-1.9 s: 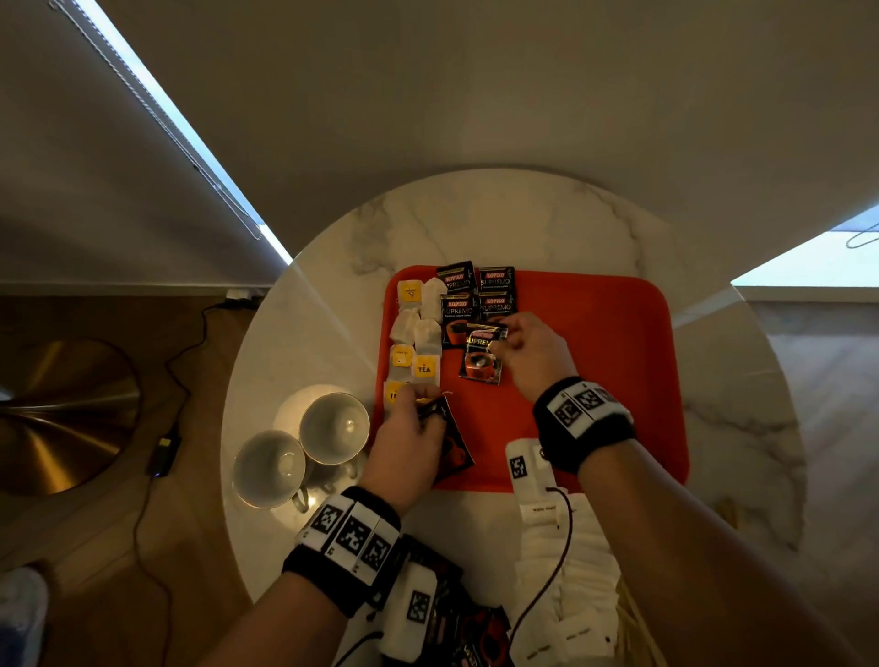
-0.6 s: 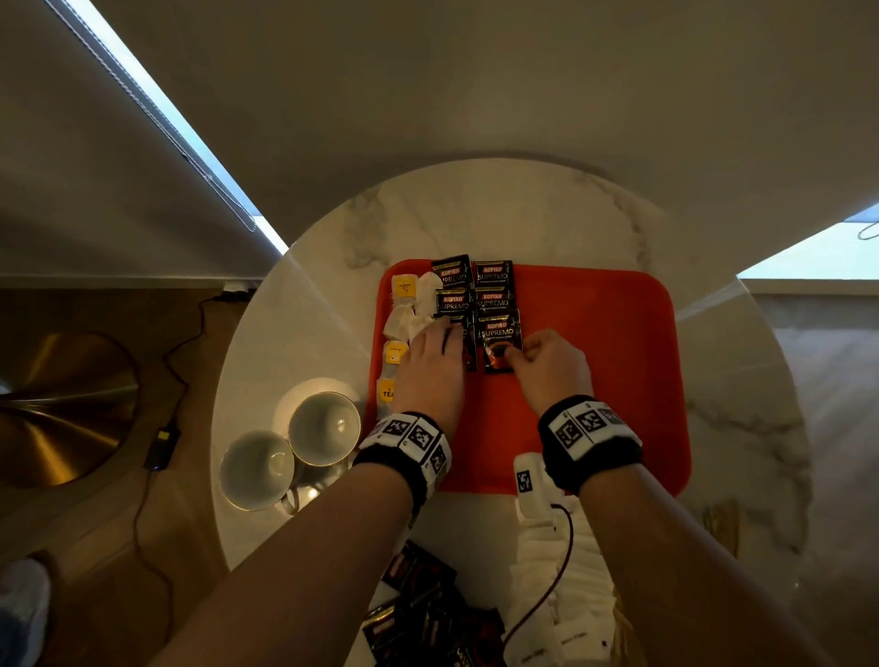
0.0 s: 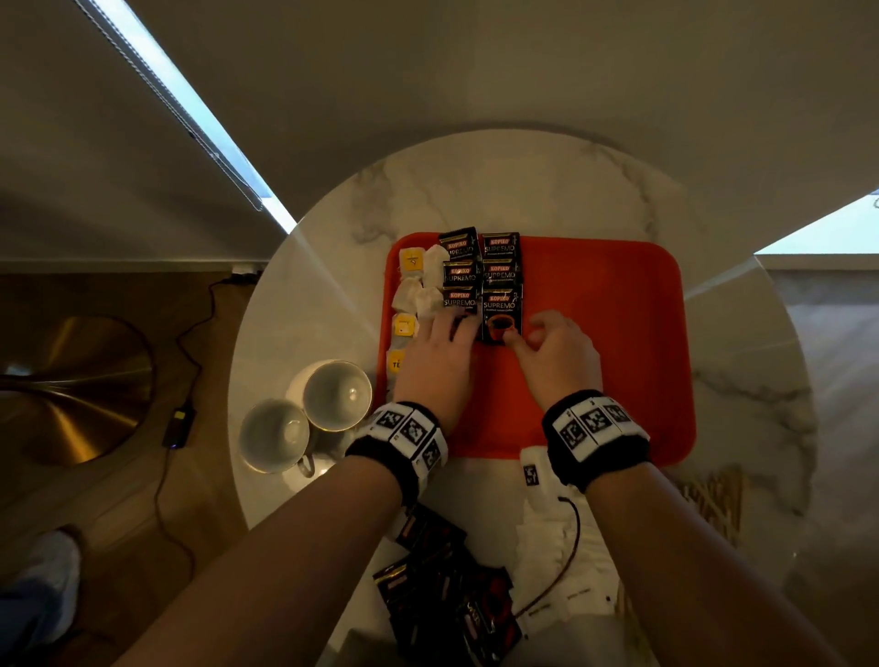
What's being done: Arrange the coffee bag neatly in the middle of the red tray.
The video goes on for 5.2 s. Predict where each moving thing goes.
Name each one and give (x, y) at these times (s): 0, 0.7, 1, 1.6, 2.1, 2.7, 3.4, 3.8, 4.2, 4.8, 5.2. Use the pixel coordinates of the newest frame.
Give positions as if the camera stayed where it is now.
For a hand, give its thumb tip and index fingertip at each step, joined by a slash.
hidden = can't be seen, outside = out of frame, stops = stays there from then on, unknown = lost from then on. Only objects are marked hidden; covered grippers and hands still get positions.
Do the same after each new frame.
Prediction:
black coffee sachet: hidden hidden hidden (490, 407) (464, 340) (461, 329) stops
black coffee sachet: hidden hidden hidden (419, 466) (426, 447) (469, 382) (502, 335) (501, 327) stops
black coffee sachet: hidden hidden hidden hidden hidden hidden hidden (401, 604) (403, 577) (406, 537) (417, 497)
black coffee sachet: hidden hidden hidden hidden hidden hidden hidden hidden hidden (464, 540) (430, 484)
left hand: (467, 357)/(474, 321) (420, 535)/(412, 490) (410, 509)/(408, 496) (411, 448)/(412, 431) (409, 420)/(420, 416) (452, 353)/(455, 352) (475, 384)/(476, 355) (430, 493)/(436, 483) (399, 588)/(406, 534) (404, 512)/(408, 505) (430, 490)/(426, 463)
right hand: (508, 331)/(528, 320) (466, 540)/(454, 516) (462, 524)/(459, 518) (510, 392)/(515, 383) (487, 324)/(487, 318) (485, 382)/(484, 383) (527, 329)/(530, 334) (460, 506)/(466, 499) (467, 588)/(447, 545) (462, 524)/(460, 516) (470, 477)/(469, 494)

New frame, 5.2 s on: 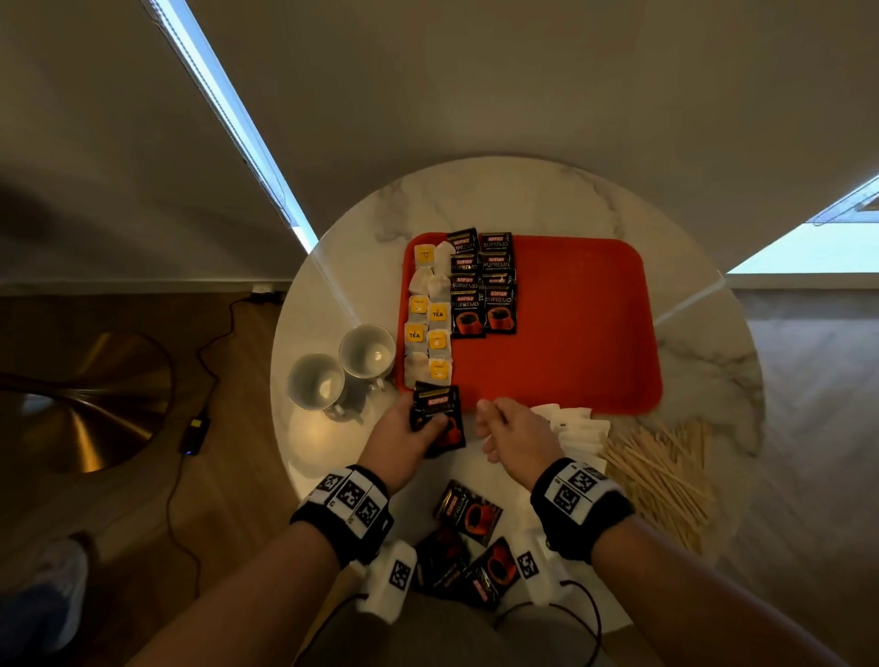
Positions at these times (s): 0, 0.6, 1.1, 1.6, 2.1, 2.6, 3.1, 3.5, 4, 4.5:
black coffee sachet: (435, 413) (420, 410) (423, 395) (408, 398) (442, 348) (431, 371) (450, 353) (475, 360) stops
black coffee sachet: (442, 422) (425, 420) (428, 406) (439, 406) (471, 347) (501, 328) stops
black coffee sachet: (468, 512) (463, 488) (489, 336) (467, 327) (465, 320) stops
left hand: (444, 418)/(440, 399) (422, 409)/(420, 389) (428, 397)/(423, 382) (430, 399)/(424, 392) (462, 337)/(456, 335) (427, 362)/(437, 354) (449, 351)/(450, 344) (461, 359)/(457, 354) (432, 437)/(430, 435) (443, 576)/(429, 531)
right hand: (476, 405)/(476, 422) (477, 473)/(463, 457) (499, 327)/(505, 321) (479, 307)/(492, 312) (488, 348)/(484, 346) (523, 322)/(517, 324) (469, 354)/(473, 355) (484, 365)/(487, 362) (476, 384)/(488, 378) (480, 595)/(469, 537)

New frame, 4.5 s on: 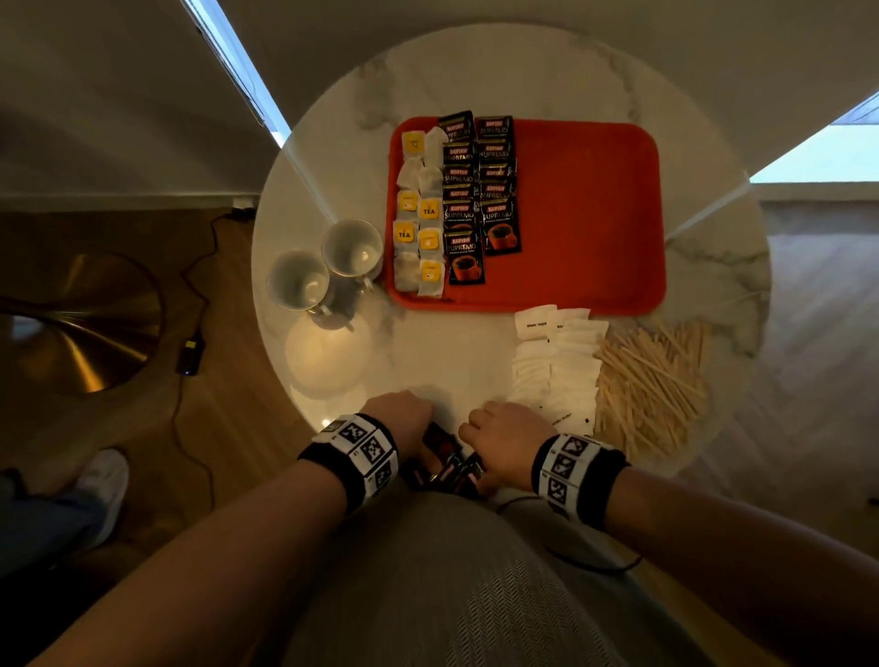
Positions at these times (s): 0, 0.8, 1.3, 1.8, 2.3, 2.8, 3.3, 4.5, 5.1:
black coffee sachet: hidden (466, 372) (518, 250) (501, 236) (503, 199) (503, 199) (503, 199) hidden hidden
black coffee sachet: hidden (437, 383) (446, 334) (434, 317) (466, 295) (475, 262) (461, 239) hidden hidden
black coffee sachet: hidden (430, 399) (432, 352) (420, 334) (414, 283) (413, 290) (431, 289) (500, 263) (492, 280)
black coffee sachet: hidden (426, 413) (436, 364) (426, 347) (423, 300) (423, 305) (439, 309) (468, 271) (467, 284)
left hand: (438, 465)/(424, 427) (441, 396)/(430, 377) (444, 343)/(434, 322) (433, 328)/(422, 310) (445, 286)/(428, 263) (416, 282)/(417, 268) (443, 297)/(433, 280) (463, 249)/(460, 240) (465, 272)/(465, 239)
right hand: (474, 481)/(464, 432) (457, 374)/(465, 371) (518, 254)/(519, 252) (509, 244)/(525, 236) (468, 291)/(469, 294) (483, 269)/(490, 269) (451, 271)/(458, 254) (507, 264)/(526, 258) (495, 266)/(515, 256)

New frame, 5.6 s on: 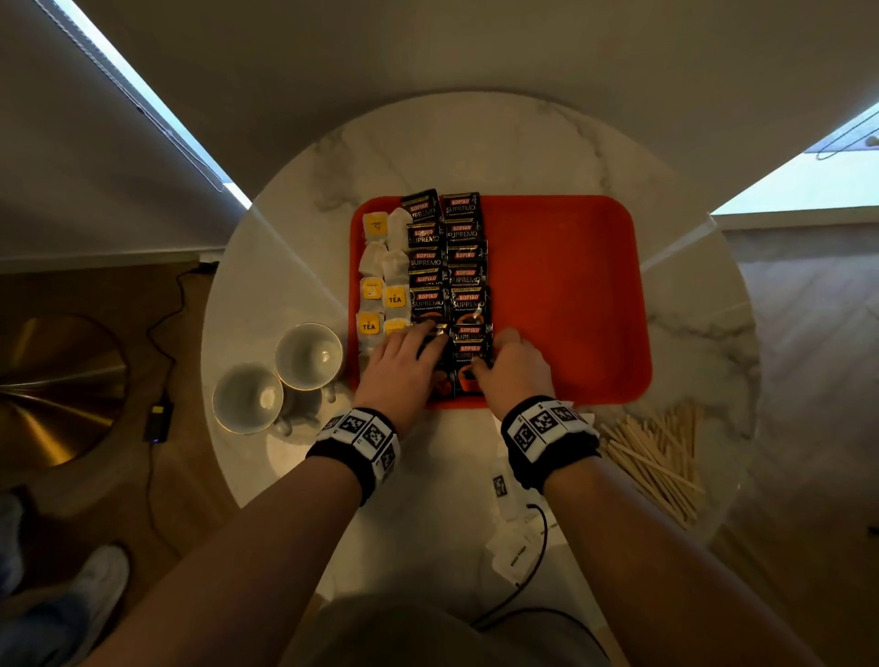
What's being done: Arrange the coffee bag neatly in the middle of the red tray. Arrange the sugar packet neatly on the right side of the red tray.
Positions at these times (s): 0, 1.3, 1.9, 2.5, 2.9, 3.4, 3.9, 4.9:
left hand: (440, 371)/(440, 329) (468, 275)/(449, 232) (474, 258)/(448, 214) (480, 255)/(451, 211) (473, 298)/(469, 266) (467, 373)/(470, 316) (483, 420)/(485, 409) (521, 431)/(518, 438)
right hand: (477, 357)/(493, 344) (485, 255)/(488, 259) (489, 226)/(486, 229) (482, 238)/(488, 230) (505, 289)/(508, 284) (479, 289)/(491, 266) (531, 391)/(531, 383) (534, 442)/(530, 424)

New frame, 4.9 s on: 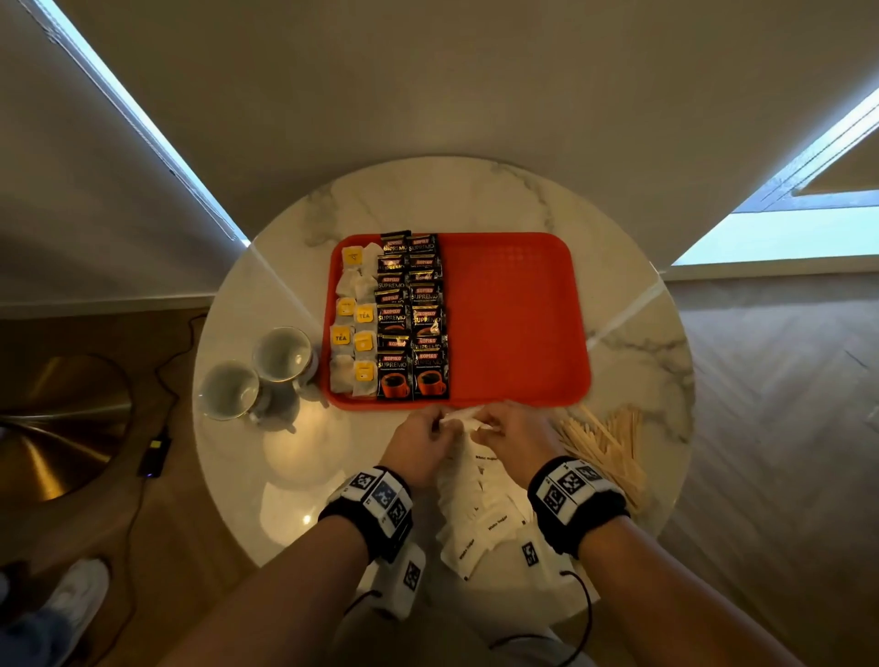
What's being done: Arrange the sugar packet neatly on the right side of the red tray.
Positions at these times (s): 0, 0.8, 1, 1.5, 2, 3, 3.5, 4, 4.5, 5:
white sugar packet: hidden (457, 396) (452, 392) (458, 356) (469, 247) (453, 242) stops
white sugar packet: hidden hidden hidden (438, 351) (416, 329) (450, 288) (491, 251) (486, 241) stops
white sugar packet: hidden (426, 381) (420, 374) (414, 340) (381, 321) (399, 284) (405, 303) (417, 297) (467, 266) (457, 261)
white sugar packet: hidden (430, 374) (423, 367) (418, 333) (384, 313) (403, 276) (411, 295) (425, 290) (415, 301) (412, 314)
left hand: (460, 421)/(457, 427) (436, 390)/(437, 385) (436, 382)/(432, 377) (434, 346)/(432, 339) (394, 319)/(385, 318) (410, 276)/(402, 277) (408, 304)/(402, 297) (423, 297)/(422, 296) (414, 297)/(415, 298) (399, 310)/(401, 304)
right hand: (472, 432)/(471, 418) (450, 404)/(465, 375) (457, 392)/(468, 373) (462, 358)/(468, 347) (479, 247)/(481, 240) (465, 287)/(462, 286) (505, 249)/(507, 249) (471, 255)/(476, 263) (487, 264)/(484, 263) (474, 255)/(475, 259)

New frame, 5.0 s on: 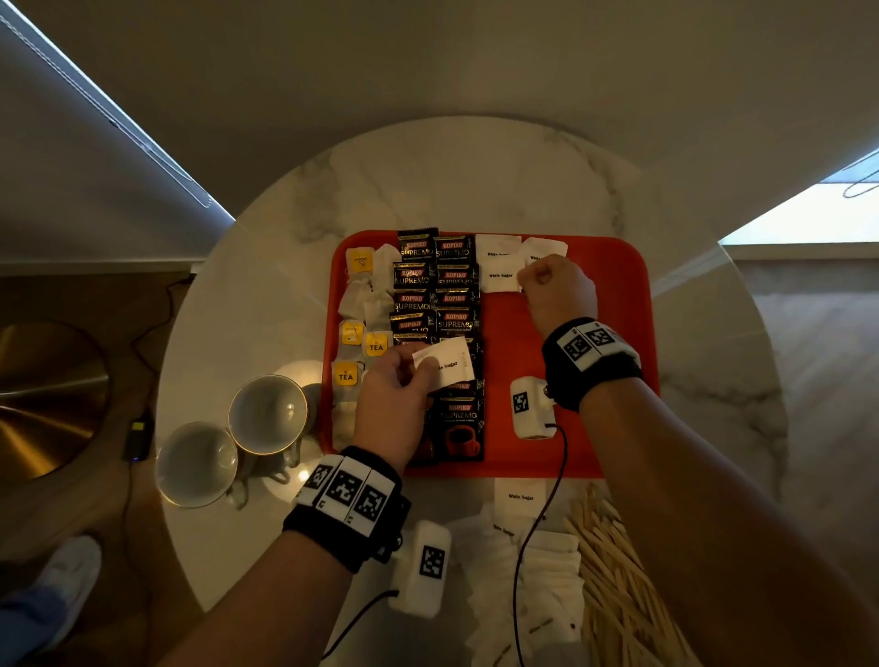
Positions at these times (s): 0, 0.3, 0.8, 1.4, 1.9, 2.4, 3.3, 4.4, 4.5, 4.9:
white sugar packet: (446, 363) (462, 347) (556, 287) (543, 268) (543, 268) (543, 268) (543, 268) (543, 268) (543, 268) hidden
white sugar packet: (519, 498) (519, 498) (519, 498) (519, 498) (519, 498) (486, 516) (499, 488) (509, 296) (505, 292) (500, 290)
bunch of white sugar packets: hidden hidden hidden hidden hidden (452, 535) (463, 470) (422, 441) (419, 440) (427, 423)
left hand: (429, 356)/(432, 348) (439, 334)/(442, 331) (465, 351)/(469, 349) (476, 510)/(473, 490) (469, 536)/(473, 497) (454, 545)/(435, 526) (483, 476)/(487, 456) (426, 437)/(419, 424) (423, 435)/(415, 423) (426, 419)/(426, 404)
right hand: (525, 269)/(525, 274) (520, 287)/(526, 298) (580, 281)/(574, 281) (533, 429)/(535, 431) (507, 526)/(506, 486) (500, 525)/(494, 497) (489, 519)/(506, 455) (521, 294)/(528, 279) (517, 292)/(523, 274) (517, 287)/(531, 261)

